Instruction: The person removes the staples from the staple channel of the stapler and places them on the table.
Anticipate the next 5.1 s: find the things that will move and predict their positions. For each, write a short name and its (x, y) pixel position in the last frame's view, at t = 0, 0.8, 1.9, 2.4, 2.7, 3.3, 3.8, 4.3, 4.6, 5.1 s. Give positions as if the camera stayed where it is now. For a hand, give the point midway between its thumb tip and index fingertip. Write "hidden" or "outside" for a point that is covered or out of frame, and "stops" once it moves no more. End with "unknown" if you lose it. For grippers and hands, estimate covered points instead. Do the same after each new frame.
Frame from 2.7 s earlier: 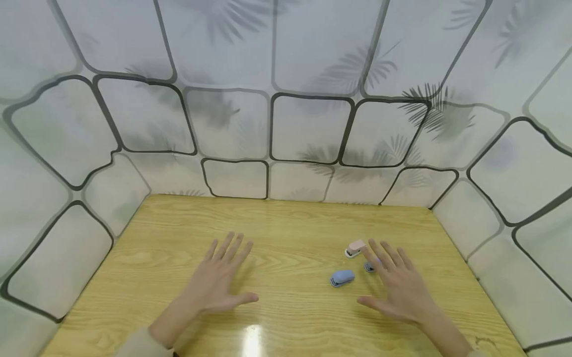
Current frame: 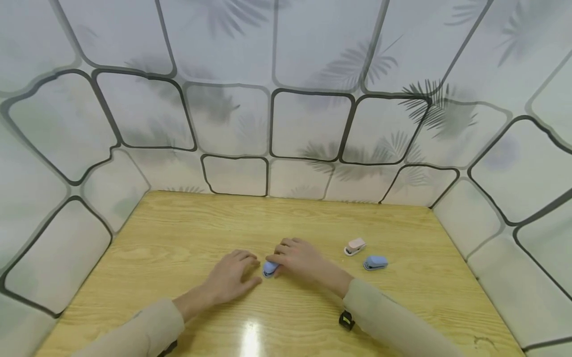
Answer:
small blue stapler: (271, 268) (253, 264) (253, 262) (253, 261) (254, 261) (257, 258) stops
left hand: (260, 271) (250, 269) (250, 271) stops
right hand: (270, 268) (254, 264) (254, 261) (254, 257) (256, 253) (265, 246) stops

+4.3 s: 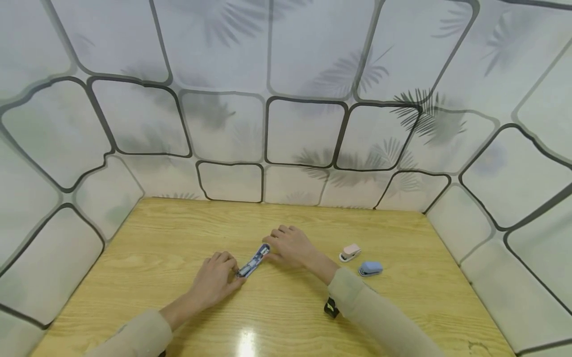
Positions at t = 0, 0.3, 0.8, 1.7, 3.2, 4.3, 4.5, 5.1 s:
silver strip of staples: hidden hidden hidden hidden hidden (249, 275) (247, 282) (247, 286)
right hand: (264, 250) (265, 247) (264, 251) (250, 265) (240, 269) (251, 273) (249, 277) (250, 283)

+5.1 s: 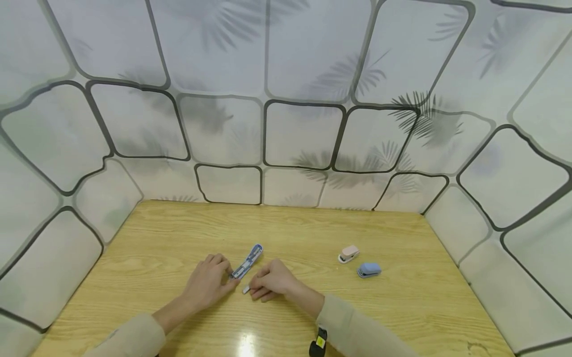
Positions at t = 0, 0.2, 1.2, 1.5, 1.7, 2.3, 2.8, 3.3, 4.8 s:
small pink and white stapler: (349, 254) (349, 254) (349, 254) (349, 254) (349, 254) (346, 255) (345, 258) (333, 264) (284, 283)
left hand: (236, 279) (235, 279) (235, 279) (234, 280) (235, 280) (235, 280) (235, 279) (238, 277) (277, 286)
right hand: (249, 285) (252, 281) (305, 260) (319, 256) (329, 254) (345, 253) (347, 254) (334, 259) (287, 276)

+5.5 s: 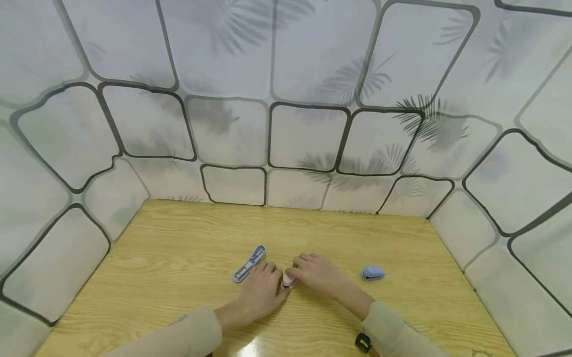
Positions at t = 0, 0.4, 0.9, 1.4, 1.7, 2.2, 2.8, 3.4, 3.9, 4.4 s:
right hand: (291, 277) (291, 277) (291, 276) (291, 274) (292, 272) (295, 266) (298, 262) (301, 260) (303, 259) (309, 258)

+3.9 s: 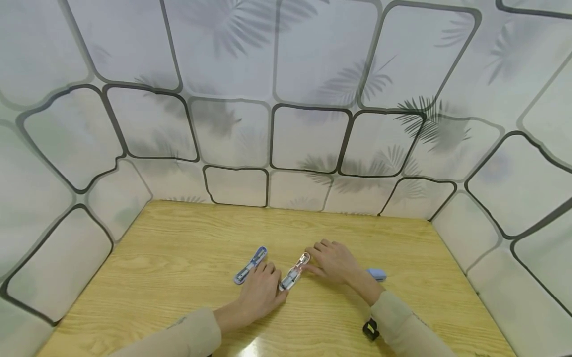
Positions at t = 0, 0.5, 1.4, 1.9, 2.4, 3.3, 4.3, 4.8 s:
silver strip of staples: hidden hidden hidden hidden hidden (292, 276) (300, 295) (299, 295)
right hand: (304, 260) (310, 259) (300, 274) (291, 277) (287, 279) (292, 275) (301, 292) (306, 287)

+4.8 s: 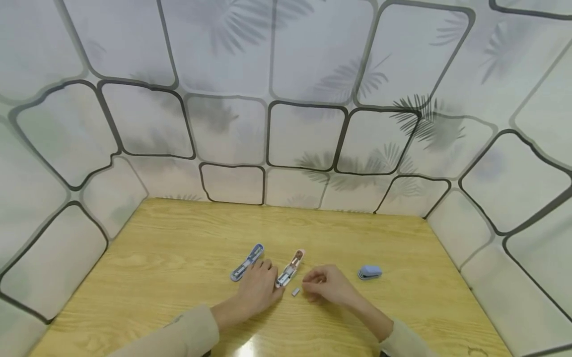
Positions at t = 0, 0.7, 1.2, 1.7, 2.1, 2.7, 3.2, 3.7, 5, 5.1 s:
small blue stapler: (370, 272) (370, 272) (370, 272) (369, 272) (367, 273) (354, 281) (342, 284) (335, 288) stops
left hand: (278, 285) (278, 285) (279, 285) (279, 285) (279, 285) (280, 283) (305, 287) (317, 294) (324, 291) (325, 291)
right hand: (303, 284) (340, 277) (362, 270) (369, 272) (366, 273) (355, 280) (343, 282) (336, 286) stops

